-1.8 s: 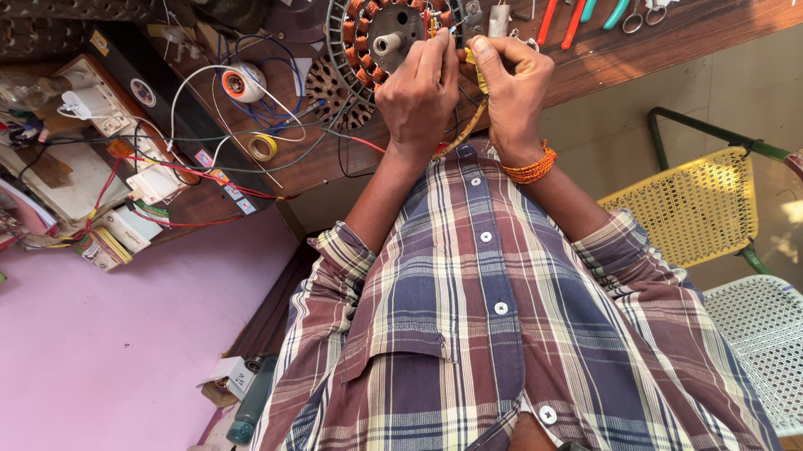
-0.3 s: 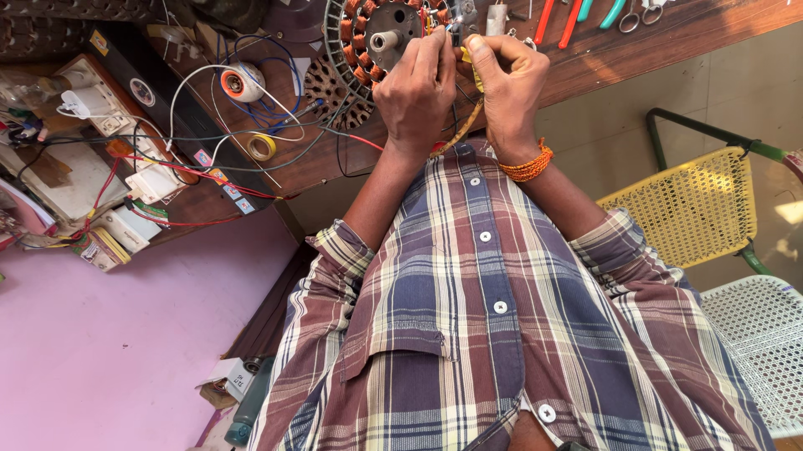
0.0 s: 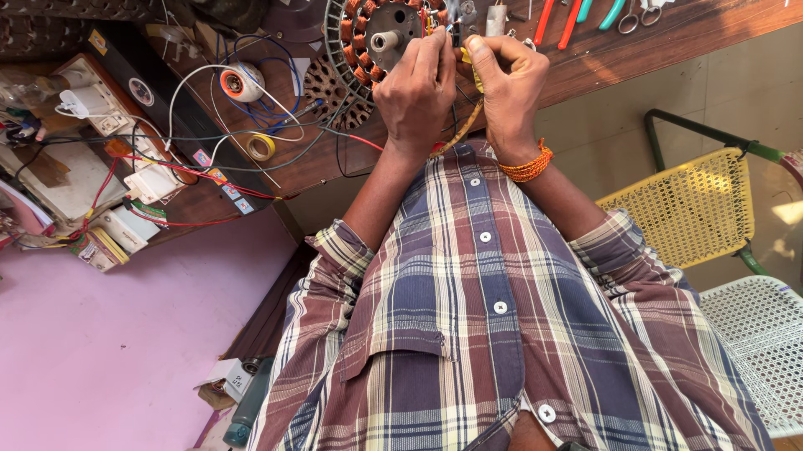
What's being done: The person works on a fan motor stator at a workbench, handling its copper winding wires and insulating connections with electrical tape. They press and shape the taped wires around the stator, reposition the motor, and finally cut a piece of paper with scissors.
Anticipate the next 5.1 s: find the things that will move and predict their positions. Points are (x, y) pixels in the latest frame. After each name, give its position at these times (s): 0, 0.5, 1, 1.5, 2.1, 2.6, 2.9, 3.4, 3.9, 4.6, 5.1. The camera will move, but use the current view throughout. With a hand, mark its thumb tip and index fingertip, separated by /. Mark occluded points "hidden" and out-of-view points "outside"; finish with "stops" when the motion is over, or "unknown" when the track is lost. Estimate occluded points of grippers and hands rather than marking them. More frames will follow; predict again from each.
yellow-taped test probe: (476, 66) (475, 66) (479, 69) (475, 66) (473, 66) (472, 67) (472, 67) (483, 66) (486, 70) (354, 112) hidden
red, yellow and blue lead wires with white sleeves: (430, 23) (430, 22) (432, 23) (430, 23) (430, 23) (428, 24) (429, 24) (434, 23) (435, 72) stops
left hand: (451, 41)/(441, 32) (451, 41)/(442, 32) (452, 41)/(445, 33) (449, 39)/(441, 31) (449, 40)/(441, 32) (448, 39)/(440, 31) (448, 39)/(440, 31) (455, 46)/(441, 27) (466, 214)/(438, 223) (380, 274)/(380, 276) (298, 216)/(300, 216)
right hand: (473, 41)/(466, 43) (474, 40)/(466, 45) (479, 40)/(470, 51) (475, 41)/(467, 48) (473, 41)/(465, 47) (473, 41)/(464, 47) (473, 41)/(464, 48) (490, 41)/(478, 45) (488, 47)/(479, 54) (350, 93)/(353, 97) outside

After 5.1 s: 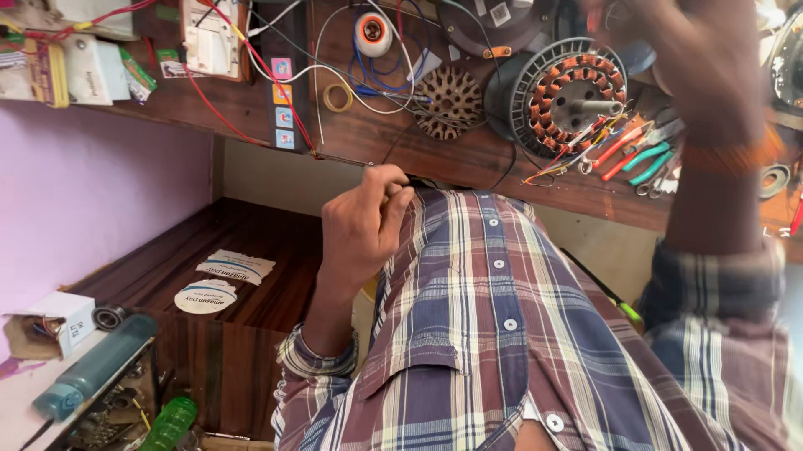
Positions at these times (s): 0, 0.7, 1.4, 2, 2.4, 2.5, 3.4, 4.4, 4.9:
red, yellow and blue lead wires with white sleeves: (580, 150) (580, 150) (546, 141) (604, 129) (604, 128) (604, 130) (602, 119) (592, 115) (553, 134)
left hand: (409, 187)/(398, 187) (473, 147)/(459, 146) (486, 174)/(482, 170) (524, 160)/(519, 141) (505, 161)/(506, 153) (508, 161)/(507, 154) (503, 149)/(500, 142) (505, 160)/(504, 148) (446, 188)/(409, 144)
right hand: (629, 6)/(606, 15) (716, 158)/(699, 158) (615, 178)/(610, 170) (536, 154)/(543, 146) (536, 156)/(541, 144) (533, 162)/(539, 146) (529, 145)/(531, 137) (521, 139)/(525, 133) (637, 130)/(630, 133)

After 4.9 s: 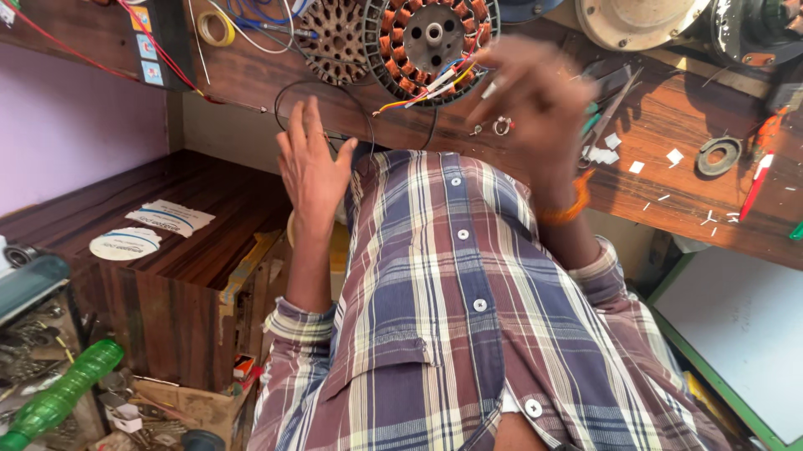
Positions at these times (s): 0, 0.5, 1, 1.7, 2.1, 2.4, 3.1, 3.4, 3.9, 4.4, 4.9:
fan motor stator with copper windings: (432, 38) (436, 37) (448, 44) stops
red, yellow and blue lead wires with white sleeves: (433, 89) (433, 89) (433, 89) (434, 75) (435, 98) (434, 105) (425, 99) (429, 95) (428, 103) (442, 118) (441, 115)
left hand: (355, 144)/(303, 91) (348, 65)/(371, 45) (331, 59)/(297, 24) (384, 78)/(380, 74) (414, 99)/(403, 89) (410, 105)/(404, 100) (386, 82)/(375, 84) (377, 70)/(372, 74) (379, 80)/(377, 87) (415, 121)/(405, 116) (414, 127)/(404, 123)
right hand: (504, 76)/(495, 80) (499, 27)/(508, 0) (543, 62)/(571, 28) (557, 103)/(552, 102) (458, 91)/(452, 75) (459, 101)/(452, 88) (462, 92)/(457, 82) (474, 74)/(475, 67) (496, 86)/(495, 82) (462, 132)/(456, 119) (465, 87)/(471, 74)

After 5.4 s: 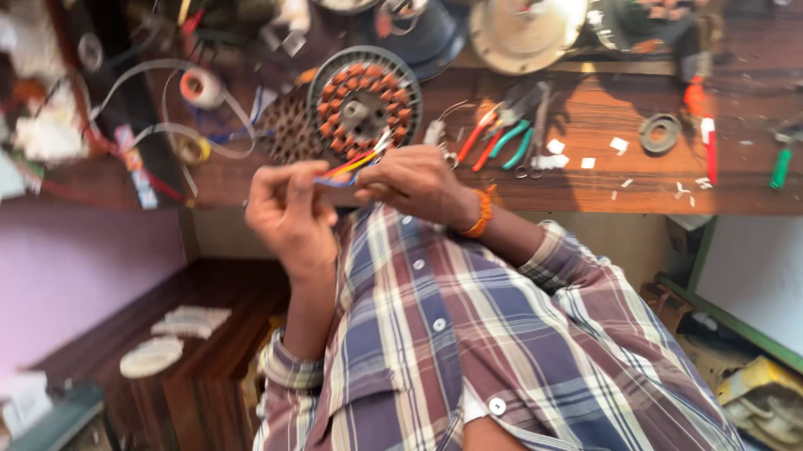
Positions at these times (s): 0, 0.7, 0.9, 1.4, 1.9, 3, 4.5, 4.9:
red, yellow and blue lead wires with white sleeves: (355, 165) (359, 159) (344, 161) (380, 136) (374, 145) (375, 149) stops
left hand: (300, 166)/(304, 172) (300, 168)/(305, 173) (272, 159)/(277, 158) (384, 138)/(370, 111) (376, 138)/(372, 132) (373, 150)/(367, 138) (375, 145)/(362, 122) (377, 154)/(372, 137)
right hand: (359, 198)/(360, 178) (383, 173)/(388, 161) (410, 129)/(412, 122) (395, 130)/(394, 119) (385, 140)/(385, 124) (384, 139)/(383, 133) (390, 158)/(384, 146) (385, 147)/(387, 140)

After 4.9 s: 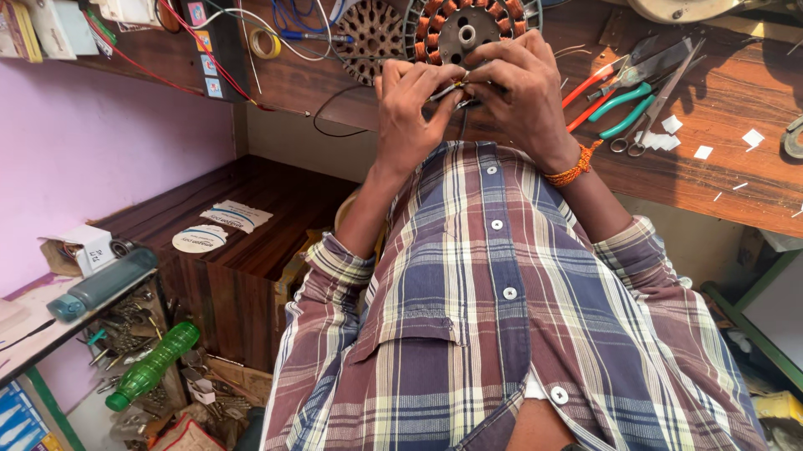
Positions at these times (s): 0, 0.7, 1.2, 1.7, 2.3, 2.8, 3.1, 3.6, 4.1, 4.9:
left hand: (459, 93)/(459, 72) (438, 92)/(437, 76) (440, 96)/(441, 84) (456, 88)/(455, 78) (447, 96)/(447, 85) (453, 94)/(448, 89) (465, 87)/(464, 74) (452, 109)/(452, 86) (450, 102)/(450, 90) (449, 95)/(446, 91)
right hand: (468, 87)/(474, 79) (447, 92)/(457, 81) (465, 90)/(469, 83) (471, 90)/(474, 83) (470, 92)/(474, 89) (468, 92)/(474, 85) (505, 82)/(503, 76) (468, 103)/(462, 90) (469, 99)/(470, 89) (457, 98)/(459, 86)

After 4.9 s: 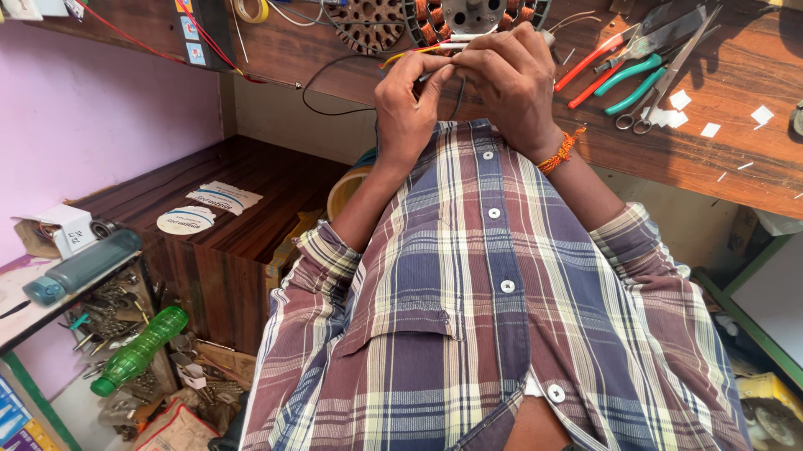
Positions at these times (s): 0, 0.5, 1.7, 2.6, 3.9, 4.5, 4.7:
red, yellow and blue lead wires with white sleeves: (445, 48) (441, 52) (449, 40) (441, 24) (459, 37) (468, 40) (467, 42)
left hand: (450, 65)/(446, 60) (437, 82)/(435, 71) (469, 71)/(467, 54) (469, 48)/(475, 28) (442, 41)/(434, 22) (455, 41)/(451, 29) (454, 46)/(448, 37)
right hand: (458, 68)/(461, 53) (462, 67)/(465, 58) (523, 43)/(526, 36) (555, 39)/(549, 35) (514, 37)/(510, 27) (505, 32)/(502, 23) (504, 32)/(501, 24)

